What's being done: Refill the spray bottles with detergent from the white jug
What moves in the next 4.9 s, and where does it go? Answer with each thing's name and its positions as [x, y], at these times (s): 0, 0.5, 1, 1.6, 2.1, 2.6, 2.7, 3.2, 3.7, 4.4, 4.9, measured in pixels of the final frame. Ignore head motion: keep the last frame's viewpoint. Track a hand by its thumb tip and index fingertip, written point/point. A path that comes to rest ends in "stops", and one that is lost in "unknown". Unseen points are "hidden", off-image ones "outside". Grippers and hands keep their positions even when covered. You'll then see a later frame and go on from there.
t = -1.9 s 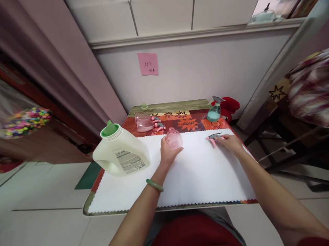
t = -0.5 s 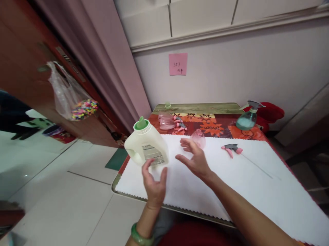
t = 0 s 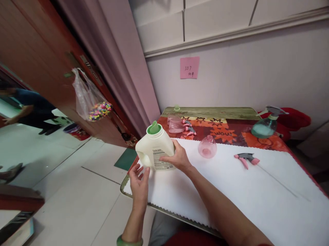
white detergent jug with green spout: [156, 149] [165, 145] [168, 142] [164, 142] [165, 141] [163, 140] [164, 139] [166, 136] [166, 134] stops
left hand: [147, 167]/[139, 165] [136, 158]/[145, 158] [148, 150]/[153, 144] [145, 146]/[136, 142] [149, 142]/[139, 139] [148, 139]/[139, 135] [148, 139]/[138, 134] [152, 136]/[142, 131] [155, 135]/[142, 128] stops
right hand: [160, 159]/[166, 142] [169, 156]/[175, 143] [173, 153]/[178, 139] [190, 140]/[191, 130] [189, 140]/[192, 133] [190, 140]/[192, 133] [191, 140]/[192, 133] [193, 139]/[194, 132] stops

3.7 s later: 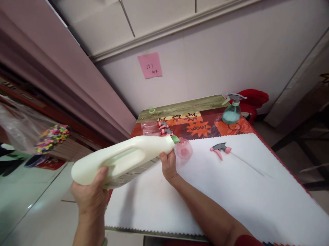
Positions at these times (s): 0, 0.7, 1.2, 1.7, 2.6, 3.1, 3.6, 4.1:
left hand: [111, 165]/[94, 160] [111, 163]/[93, 159] [109, 163]/[92, 159] [109, 162]/[90, 158] [109, 163]/[90, 158] [107, 164]/[89, 158] [106, 165]/[86, 160] [106, 166]/[86, 160]

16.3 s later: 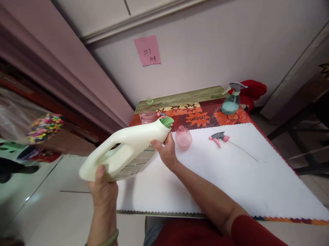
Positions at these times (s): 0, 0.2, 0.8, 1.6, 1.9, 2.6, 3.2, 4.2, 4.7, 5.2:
round pink translucent bottle: [183, 138] [183, 138] [183, 138] [184, 136] [184, 139] [174, 164] [177, 173] [179, 174] [173, 173] [176, 168]
pink and grey spray head with tube: [219, 137] [219, 137] [219, 137] [219, 132] [279, 70] [190, 130] [195, 127] [195, 139] [191, 141] [213, 141]
left hand: [107, 163]/[104, 156] [118, 164]/[116, 160] [138, 175]/[136, 174] [194, 145]/[175, 132] [192, 148]/[176, 136] [183, 179]/[167, 157] [159, 173]/[180, 162] [162, 165]/[192, 174] [182, 178]/[156, 179] [140, 176]/[174, 154]
right hand: [151, 140]/[157, 131] [128, 147]/[138, 128] [133, 158]/[139, 133] [222, 134]/[225, 135] [252, 83]/[240, 87] [175, 142]/[182, 133] [180, 137]/[176, 133] [182, 140]/[180, 150] [172, 140]/[172, 149] [185, 138]/[183, 146]

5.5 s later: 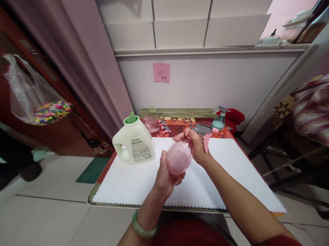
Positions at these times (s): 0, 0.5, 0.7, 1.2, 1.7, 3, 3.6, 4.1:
round pink translucent bottle: [179, 156] [174, 154] [167, 152] [203, 141] [225, 129] [223, 133] stops
pink and grey spray head with tube: [204, 131] [204, 132] [174, 126] [216, 125] [232, 117] [228, 118] stops
pink spray bottle with trigger: [154, 126] [154, 126] [154, 126] [154, 126] [154, 126] [153, 127] [181, 148] [181, 149]
left hand: [165, 149]/[182, 155] [185, 164]/[161, 154] [177, 159]/[157, 149] [185, 165]/[178, 150] [181, 164]/[177, 154] [182, 170]/[179, 158] [185, 158]/[172, 141] [187, 160]/[171, 145]
right hand: [189, 129]/[185, 138] [188, 127]/[179, 134] [167, 156]/[177, 130] [197, 142]/[206, 135] [217, 129]/[232, 126] [161, 131]/[160, 128] [191, 141]/[192, 138] [189, 135]/[185, 134]

